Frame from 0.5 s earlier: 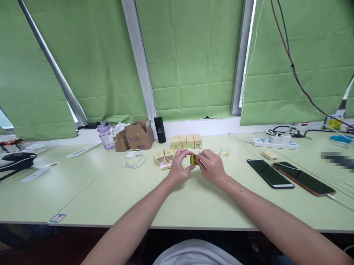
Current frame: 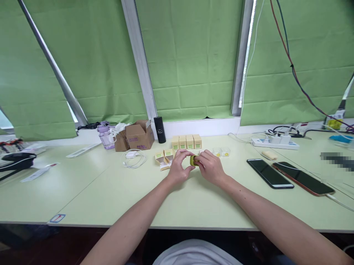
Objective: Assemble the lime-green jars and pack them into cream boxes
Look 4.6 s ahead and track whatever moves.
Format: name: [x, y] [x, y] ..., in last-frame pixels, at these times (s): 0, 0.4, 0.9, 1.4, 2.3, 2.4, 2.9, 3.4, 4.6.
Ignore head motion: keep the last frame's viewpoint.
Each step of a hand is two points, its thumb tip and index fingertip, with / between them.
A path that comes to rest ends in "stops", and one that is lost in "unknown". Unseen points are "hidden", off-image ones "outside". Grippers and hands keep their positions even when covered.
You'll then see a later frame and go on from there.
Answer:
left hand: [193, 166]/[195, 157] [193, 166]/[195, 157] [190, 163]/[191, 153] [190, 160]/[191, 155] [191, 159]/[192, 161] [191, 159]/[191, 161] [191, 159]/[191, 162] [190, 159]/[190, 162] [185, 156]/[185, 160]
right hand: [199, 160]/[196, 163] [198, 160]/[195, 162] [199, 163]/[193, 152] [200, 161]/[195, 151] stops

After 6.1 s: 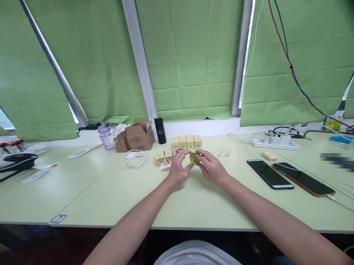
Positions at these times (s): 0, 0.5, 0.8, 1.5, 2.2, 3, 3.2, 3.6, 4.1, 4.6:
left hand: [192, 163]/[193, 153] [193, 164]/[193, 154] [193, 163]/[193, 154] [193, 163]/[194, 154] [194, 162]/[194, 153] [190, 156]/[190, 157] [191, 155]/[192, 161] [190, 155]/[192, 165] [190, 160]/[190, 155] [193, 165]/[194, 153]
right hand: [199, 162]/[193, 159] [199, 162]/[192, 160] [199, 162]/[193, 160] [200, 162]/[193, 161] [199, 163]/[193, 157] [200, 162]/[194, 151] [200, 162]/[194, 154] stops

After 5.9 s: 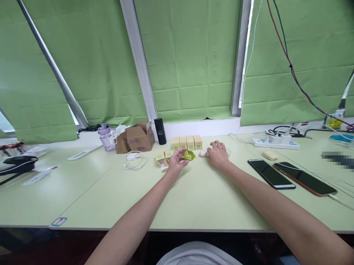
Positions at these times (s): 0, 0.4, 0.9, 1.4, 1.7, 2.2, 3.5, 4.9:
small white jar insert: hidden [208, 152] [199, 150] [197, 155] [199, 157] [197, 155] [195, 157] [194, 154]
left hand: [190, 160]/[186, 150] [190, 161]/[186, 150] [186, 157]/[184, 149] [185, 156]/[185, 149] [184, 155]/[185, 149] [186, 154]/[186, 151] [193, 159]/[191, 154] [193, 157]/[190, 148]
right hand: [212, 156]/[209, 154] [212, 154]/[209, 151] [202, 152]/[200, 152] [198, 158]/[200, 152] [196, 159]/[199, 154] [196, 159]/[197, 154] [194, 158]/[194, 158] [193, 158]/[195, 155]

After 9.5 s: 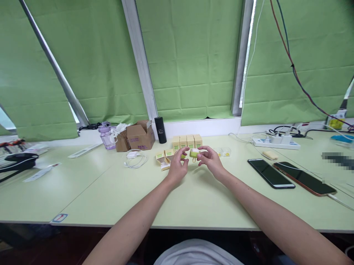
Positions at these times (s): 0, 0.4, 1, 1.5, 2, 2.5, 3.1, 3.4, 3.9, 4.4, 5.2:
lime-green jar piece: [194, 155] [192, 157] [194, 154] [193, 153] [194, 154] [194, 156] [192, 157] [188, 154] [185, 152] [184, 152] [182, 151]
small white jar insert: [195, 151] [194, 152] hidden hidden hidden [199, 156] [196, 157] [192, 154] [189, 151] [188, 150] [186, 149]
clear plastic jar shell with yellow sticker: [226, 152] [226, 152] [226, 152] [226, 152] [226, 152] [226, 152] [226, 152] [226, 152] [226, 152] [225, 147] [195, 166]
left hand: [188, 160]/[190, 149] [188, 160]/[194, 153] [192, 159]/[193, 149] [191, 157]/[192, 150] [193, 156]/[193, 153] [194, 161]/[192, 149] [194, 163]/[193, 151] [193, 159]/[189, 149] [191, 157]/[186, 148] [189, 156]/[185, 147] [188, 154]/[182, 146]
right hand: [196, 154]/[198, 150] [196, 153]/[197, 152] [200, 155]/[198, 152] [195, 160]/[195, 151] [194, 157]/[194, 153] [197, 154]/[195, 156] [200, 150]/[198, 153] [216, 145]/[215, 145] [226, 154]/[226, 149] [225, 148]/[223, 146] [195, 169]/[195, 162]

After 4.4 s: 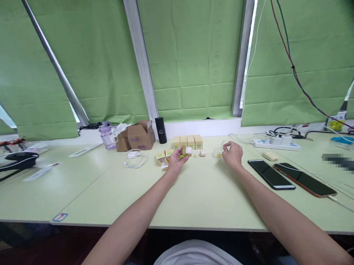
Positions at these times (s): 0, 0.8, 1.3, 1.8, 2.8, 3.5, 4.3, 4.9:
lime-green jar piece: [185, 152] [183, 151] [182, 150] [184, 151] [187, 153] [192, 156] stops
small white jar insert: [189, 150] [187, 149] [186, 149] [187, 150] [192, 153] [196, 158] stops
clear plastic jar shell with yellow sticker: [225, 148] [195, 166] [200, 155] [197, 158] [198, 157] [197, 158] [196, 160] [195, 161]
left hand: [190, 156]/[185, 147] [189, 155]/[183, 147] [187, 154]/[181, 146] [189, 155]/[184, 146] [189, 159]/[188, 148] [191, 162]/[194, 151] [192, 160]/[194, 150] [192, 158]/[191, 152]
right hand: [225, 149]/[223, 147] [196, 170]/[196, 163] [204, 150]/[198, 153] [198, 158]/[197, 152] [200, 152]/[199, 152] [199, 154]/[197, 153] [198, 156]/[197, 153] [197, 160]/[195, 154]

